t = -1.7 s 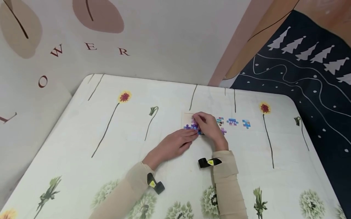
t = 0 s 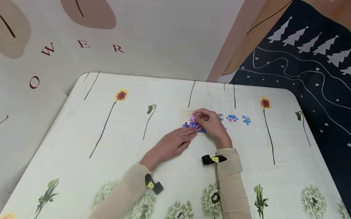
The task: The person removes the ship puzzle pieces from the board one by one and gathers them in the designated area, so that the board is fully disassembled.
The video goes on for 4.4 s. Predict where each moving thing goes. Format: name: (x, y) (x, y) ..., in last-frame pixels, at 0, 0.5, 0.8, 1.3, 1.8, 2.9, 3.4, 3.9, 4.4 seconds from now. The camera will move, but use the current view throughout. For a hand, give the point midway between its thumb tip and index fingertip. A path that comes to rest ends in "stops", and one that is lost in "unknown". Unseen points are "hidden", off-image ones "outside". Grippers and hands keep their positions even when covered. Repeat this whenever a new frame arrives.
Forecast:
pink jigsaw piece: (194, 119) (194, 119) (196, 117) (219, 121) (235, 129) stops
right hand: (189, 116) (190, 116) (193, 114) (216, 119) (232, 128) (231, 127) (229, 123) (202, 118) (193, 117)

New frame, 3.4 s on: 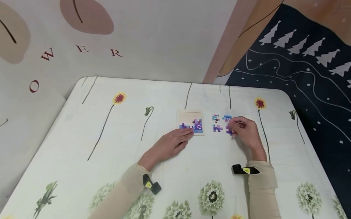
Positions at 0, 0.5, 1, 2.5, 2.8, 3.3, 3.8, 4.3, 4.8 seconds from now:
purple and pink jigsaw piece: (198, 122) (198, 122) (197, 123) (197, 122) (197, 122) (197, 122) (198, 121) (210, 118) (241, 128)
right hand: (225, 123) (199, 118) (190, 118) (192, 120) (192, 120) (192, 121) (193, 120) (208, 117) (241, 124)

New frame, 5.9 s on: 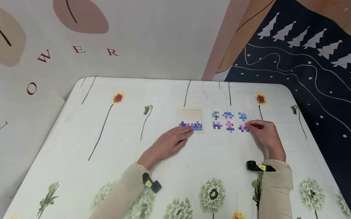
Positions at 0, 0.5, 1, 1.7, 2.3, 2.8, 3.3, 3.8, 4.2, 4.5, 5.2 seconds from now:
right hand: (243, 125) (243, 125) (242, 125) (242, 125) (242, 125) (243, 123) (215, 113) (177, 117) (178, 120) stops

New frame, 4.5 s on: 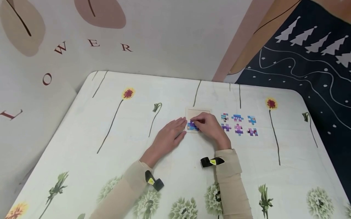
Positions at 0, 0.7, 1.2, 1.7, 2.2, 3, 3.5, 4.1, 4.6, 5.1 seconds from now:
blue and purple corner jigsaw piece: (191, 126) (191, 125) (191, 125) (191, 125) (196, 126) (226, 141) stops
right hand: (188, 121) (188, 121) (187, 122) (187, 121) (194, 122) (224, 138) stops

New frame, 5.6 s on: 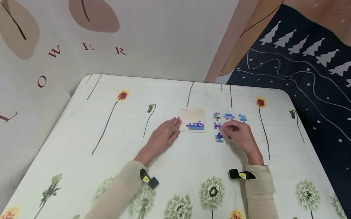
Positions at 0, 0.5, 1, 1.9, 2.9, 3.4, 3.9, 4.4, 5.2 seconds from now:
blue and purple edge jigsaw piece: (192, 126) (192, 126) (191, 126) (191, 126) (191, 126) (191, 126) (192, 125) (220, 132) (231, 139)
right hand: (216, 129) (192, 122) (186, 122) (186, 126) (188, 125) (189, 125) (192, 124) (220, 132) (231, 137)

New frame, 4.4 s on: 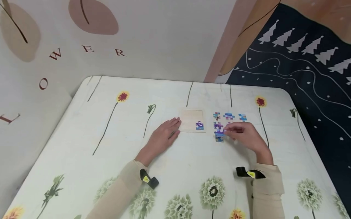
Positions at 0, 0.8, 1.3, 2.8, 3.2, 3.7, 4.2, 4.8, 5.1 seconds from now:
blue and purple edge jigsaw piece: (220, 132) (231, 138) stops
right hand: (220, 132) (231, 137) (231, 136) (230, 137) (231, 137) (230, 136) (220, 129) (193, 122) (194, 122)

